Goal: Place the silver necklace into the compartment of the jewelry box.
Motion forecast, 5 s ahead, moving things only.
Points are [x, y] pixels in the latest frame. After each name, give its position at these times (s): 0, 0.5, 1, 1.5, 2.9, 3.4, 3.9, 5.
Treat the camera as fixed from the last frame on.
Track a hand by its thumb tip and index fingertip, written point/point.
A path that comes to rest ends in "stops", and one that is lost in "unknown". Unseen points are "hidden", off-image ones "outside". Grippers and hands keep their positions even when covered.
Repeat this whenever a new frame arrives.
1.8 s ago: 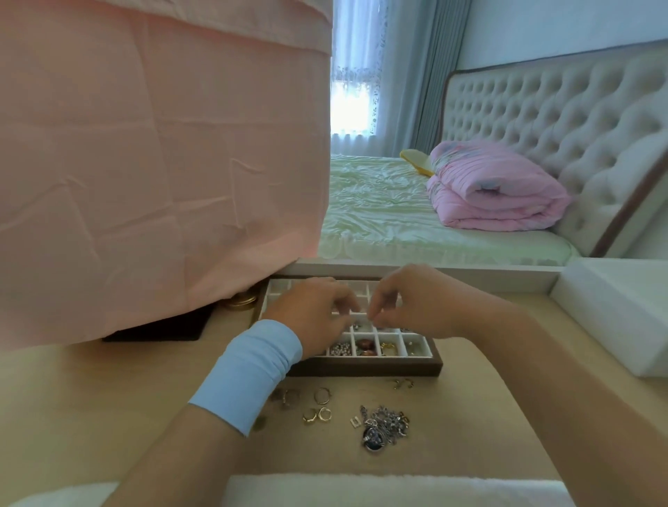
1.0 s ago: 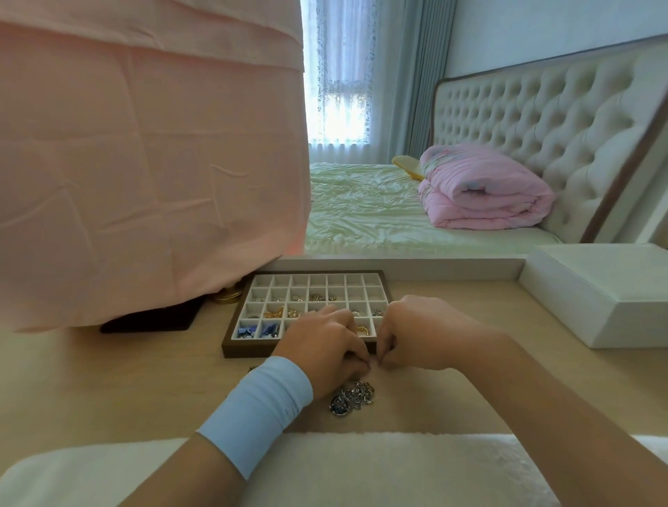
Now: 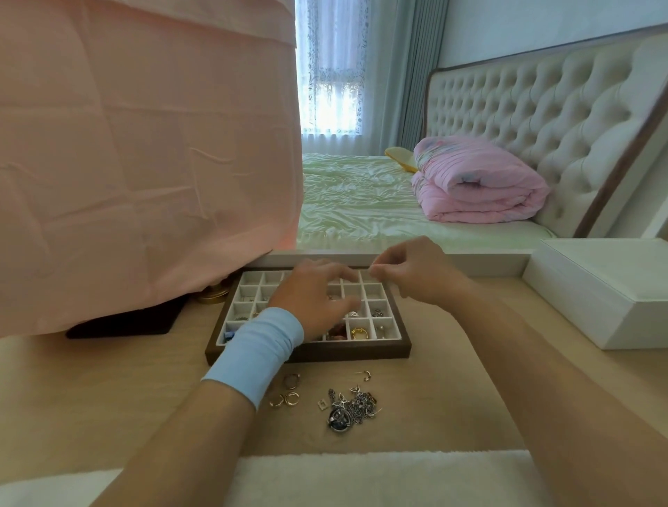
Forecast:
small gold earring: [366, 374] [366, 374] [366, 374] [362, 366] [362, 291] hidden hidden hidden
small square earring: [323, 404] [323, 404] [323, 404] [323, 404] [323, 404] [318, 368] [313, 335] [353, 289]
left hand: [362, 296]/[359, 280] [374, 347]/[360, 282] [346, 324]/[353, 305] [356, 355]/[358, 347] [339, 320]/[337, 297] [314, 369]/[316, 373] [311, 348]/[311, 329] [338, 281]/[346, 276]
right hand: [369, 267]/[369, 271] [374, 277]/[373, 282] [365, 368]/[358, 361] [364, 363]/[362, 365] [359, 282]/[359, 288] [317, 408]/[315, 399] [310, 332]/[317, 340] [349, 282]/[349, 284]

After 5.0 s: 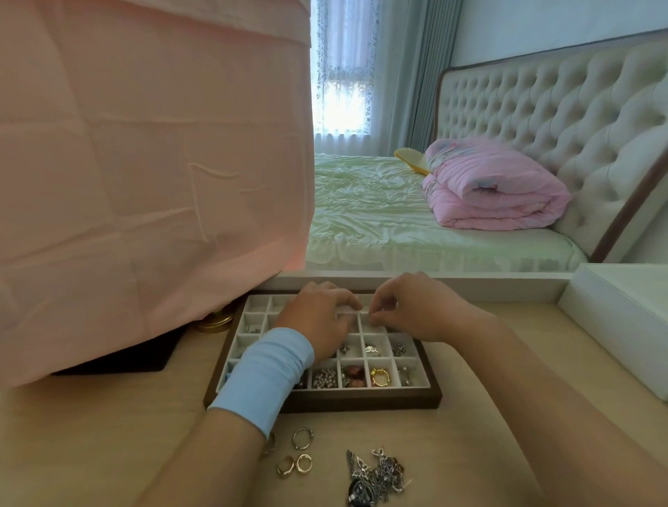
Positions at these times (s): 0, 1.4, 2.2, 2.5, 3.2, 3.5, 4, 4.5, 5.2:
thin silver earring: hidden hidden hidden hidden [373, 411] [369, 397] [361, 368] [384, 300] [390, 320]
left hand: [354, 312]/[364, 306] [367, 319]/[381, 316] [375, 407]/[374, 414] outside/[369, 475] [369, 412]/[363, 386] [363, 414]/[362, 393] [355, 367]/[361, 368] [382, 301]/[383, 298] [389, 340]/[382, 313]
right hand: [366, 314]/[367, 315] [388, 317]/[386, 325] [397, 423]/[387, 411] [388, 490]/[378, 462] [378, 405]/[363, 390] [375, 408]/[364, 393] [371, 374]/[368, 348] [385, 301]/[388, 299] [391, 313]/[386, 318]

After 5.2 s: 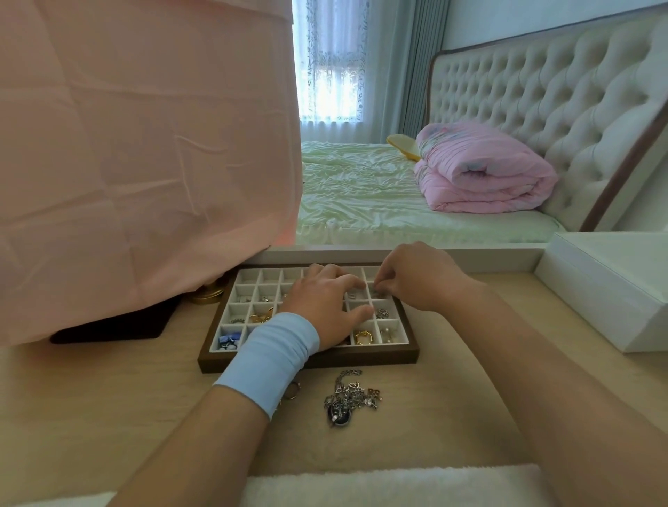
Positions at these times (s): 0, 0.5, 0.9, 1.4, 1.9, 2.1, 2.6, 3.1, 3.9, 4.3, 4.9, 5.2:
silver necklace with dark pendant: [347, 401] [347, 401] [354, 402] [342, 402] [331, 402] stops
small silver stud earring: hidden hidden hidden hidden hidden hidden hidden [331, 370] [334, 356] [269, 264] [236, 263] hidden
left hand: [372, 304]/[367, 281] [370, 369]/[366, 368] [339, 394]/[355, 390] [335, 394]/[347, 392] [326, 383]/[329, 387] [326, 388]/[329, 389] [335, 396]/[348, 387] [327, 364]/[335, 363] [333, 359]/[340, 347] [269, 266]/[271, 264] [231, 265]/[234, 271] [223, 279]/[226, 287]
right hand: [375, 280]/[371, 286] [377, 370]/[380, 367] [375, 382]/[372, 386] [361, 410]/[365, 396] [356, 377]/[347, 381] [359, 374]/[353, 377] [363, 381]/[355, 380] [360, 412]/[356, 397] [347, 361]/[341, 354] [271, 268]/[269, 264] [238, 266]/[240, 260] [244, 283]/[233, 286]

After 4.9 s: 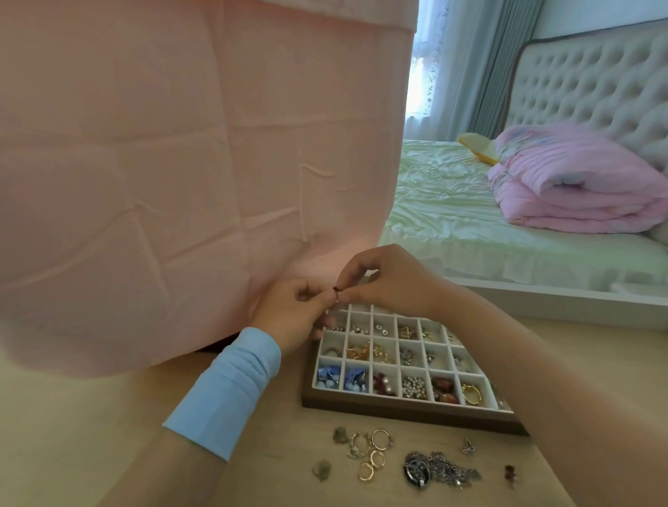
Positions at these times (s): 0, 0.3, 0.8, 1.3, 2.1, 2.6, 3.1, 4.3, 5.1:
small silver stud earring: [337, 293] hidden hidden hidden [351, 307] [339, 302] [336, 287] [325, 296] [425, 259]
left hand: [331, 293]/[335, 302] [322, 308]/[325, 316] [320, 310]/[325, 318] [323, 309]/[329, 307] [348, 311]/[348, 309] [339, 300]/[338, 303] [337, 286]/[338, 293] [320, 294]/[318, 304] [420, 265]/[420, 273]
right hand: [339, 296]/[342, 290] [340, 312]/[330, 314] [339, 331]/[346, 329] [344, 312]/[351, 317] [347, 301]/[354, 318] [341, 303]/[336, 307] [353, 308]/[358, 306] [348, 320]/[357, 326] [430, 265]/[417, 263]

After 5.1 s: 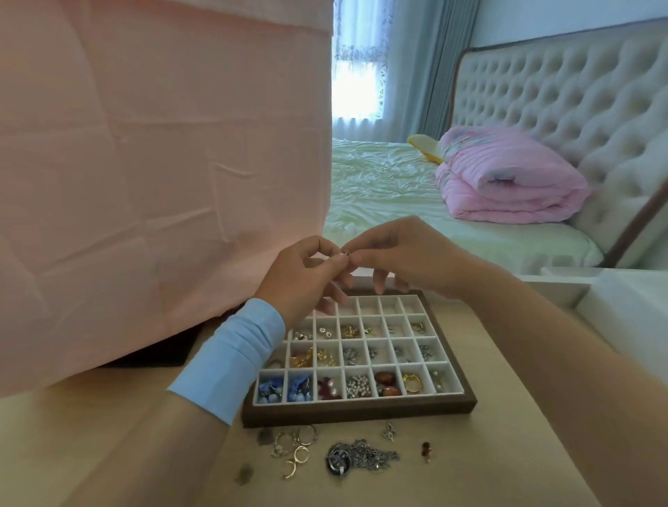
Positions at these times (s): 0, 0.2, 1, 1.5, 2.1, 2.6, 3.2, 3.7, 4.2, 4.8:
small silver stud earring: [347, 253] [375, 255] [405, 268] [411, 304] hidden hidden hidden hidden hidden hidden
silver butterfly earring: [389, 432] [389, 432] [389, 432] [389, 432] [389, 432] [387, 429] [387, 378] [418, 271] [408, 297] hidden
left hand: [342, 259]/[343, 266] [371, 260]/[373, 268] [405, 269]/[408, 269] [390, 303]/[396, 287] [397, 345]/[407, 337] [388, 438]/[395, 428] [395, 389]/[388, 377] [422, 273]/[415, 266] [401, 306]/[404, 288] [385, 324]/[392, 318]
right hand: [352, 258]/[340, 257] [381, 259]/[373, 262] [406, 267]/[407, 268] [410, 297]/[407, 300] [417, 321]/[412, 324] [401, 423]/[376, 422] [388, 376]/[389, 387] [421, 271]/[423, 276] [412, 300]/[409, 301] [406, 313]/[402, 315]

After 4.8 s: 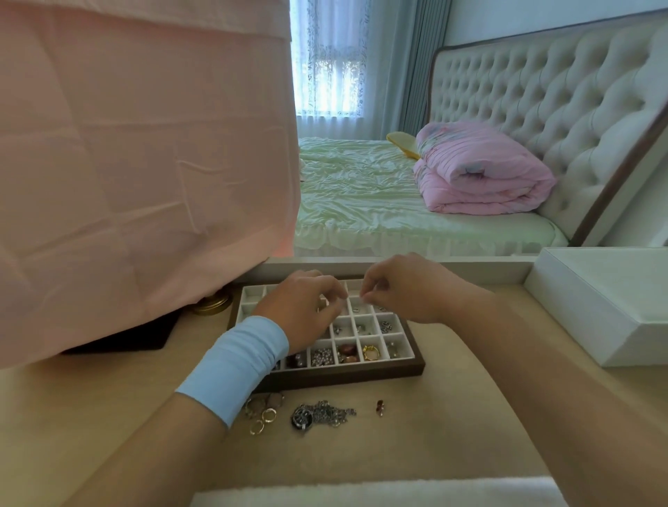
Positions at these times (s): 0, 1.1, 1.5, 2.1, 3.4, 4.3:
silver necklace with dark pendant: [319, 415] [331, 409] [327, 415] [329, 420] [345, 423] [345, 423]
silver butterfly earring: hidden hidden [326, 405] [328, 397] [375, 263] [361, 277]
left hand: [343, 302]/[350, 297] [316, 421]/[314, 408] [288, 408]/[303, 410] [301, 421]/[304, 423] [358, 247]/[362, 242] [349, 259]/[351, 263]
right hand: [362, 292]/[360, 295] [337, 370]/[341, 380] [326, 357]/[330, 367] [332, 385]/[317, 386] [376, 263]/[371, 263] [360, 268]/[359, 271]

